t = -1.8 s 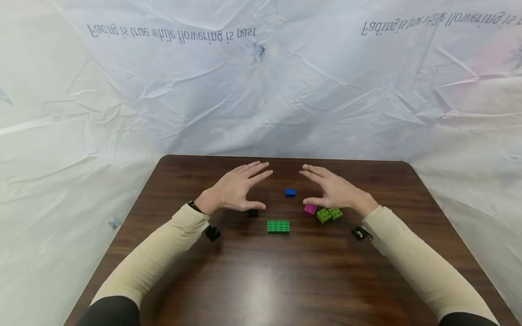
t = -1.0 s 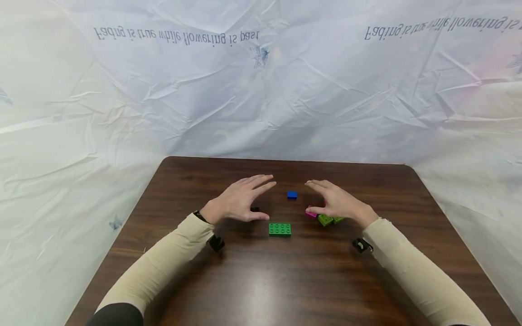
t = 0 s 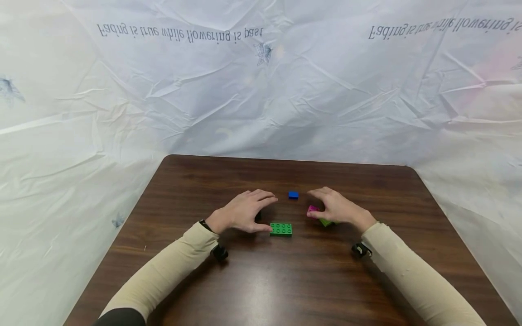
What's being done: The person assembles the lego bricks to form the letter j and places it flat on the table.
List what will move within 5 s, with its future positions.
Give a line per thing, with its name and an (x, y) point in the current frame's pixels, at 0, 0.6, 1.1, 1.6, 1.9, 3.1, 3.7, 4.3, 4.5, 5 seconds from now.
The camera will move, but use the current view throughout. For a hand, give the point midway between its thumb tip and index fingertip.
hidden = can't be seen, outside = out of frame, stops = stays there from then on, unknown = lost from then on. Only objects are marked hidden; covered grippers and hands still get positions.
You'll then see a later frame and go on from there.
left hand: (277, 216) (278, 221) (279, 225) (279, 230) stops

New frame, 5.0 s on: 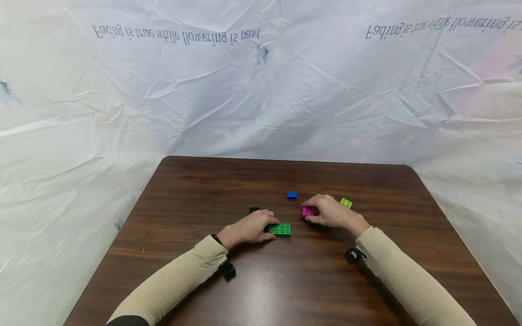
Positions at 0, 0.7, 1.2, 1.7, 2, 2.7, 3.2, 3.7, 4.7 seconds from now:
pink square lego brick: (308, 212) (303, 216) (300, 220) (299, 222) (297, 224) (295, 226) stops
right hand: (306, 214) (301, 219) (297, 223) (295, 226) (294, 228) (291, 230) stops

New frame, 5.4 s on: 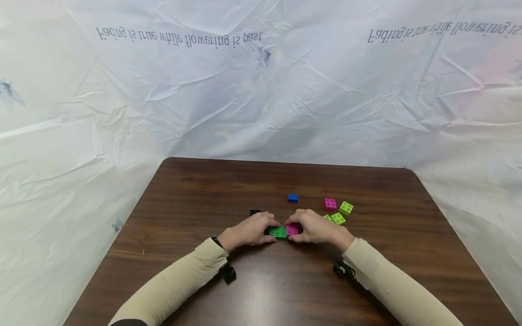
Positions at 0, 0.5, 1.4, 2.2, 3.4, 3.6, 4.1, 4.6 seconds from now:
right hand: (288, 234) (288, 232) (289, 226) (298, 215) (309, 203) (310, 201) (314, 200) (316, 198)

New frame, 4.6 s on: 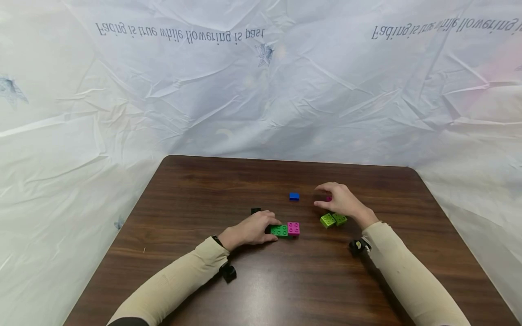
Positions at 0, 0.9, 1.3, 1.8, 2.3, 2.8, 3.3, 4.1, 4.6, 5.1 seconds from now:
right hand: (317, 197) (321, 201) (322, 201) (326, 203) (329, 203) (330, 204) (330, 204) (326, 202) (322, 203) (317, 204)

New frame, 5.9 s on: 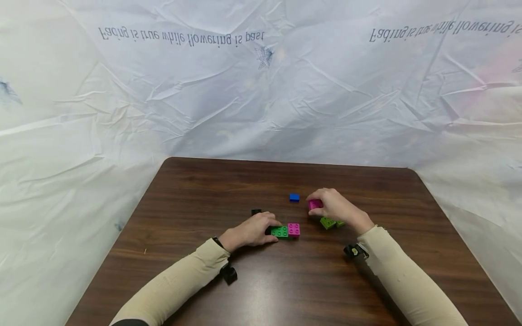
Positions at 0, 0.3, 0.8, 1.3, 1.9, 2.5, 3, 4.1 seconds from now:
pink square lego brick: (315, 206) (312, 208) (308, 210) (306, 212) (303, 217) (300, 220) (298, 222) (297, 225)
right hand: (311, 208) (308, 210) (304, 212) (301, 215) (298, 220) (294, 224) (293, 226) (291, 231)

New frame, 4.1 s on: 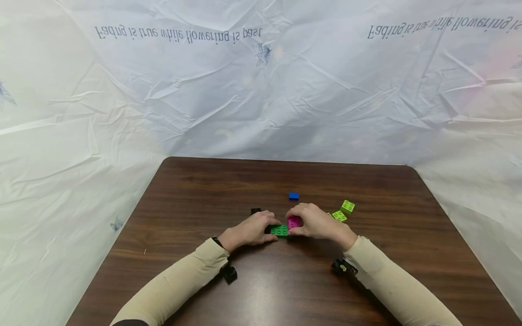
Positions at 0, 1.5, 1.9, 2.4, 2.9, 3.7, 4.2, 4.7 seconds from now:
left hand: (282, 234) (281, 231) (280, 230) (280, 231) (280, 232) (273, 215) (267, 208) (261, 203)

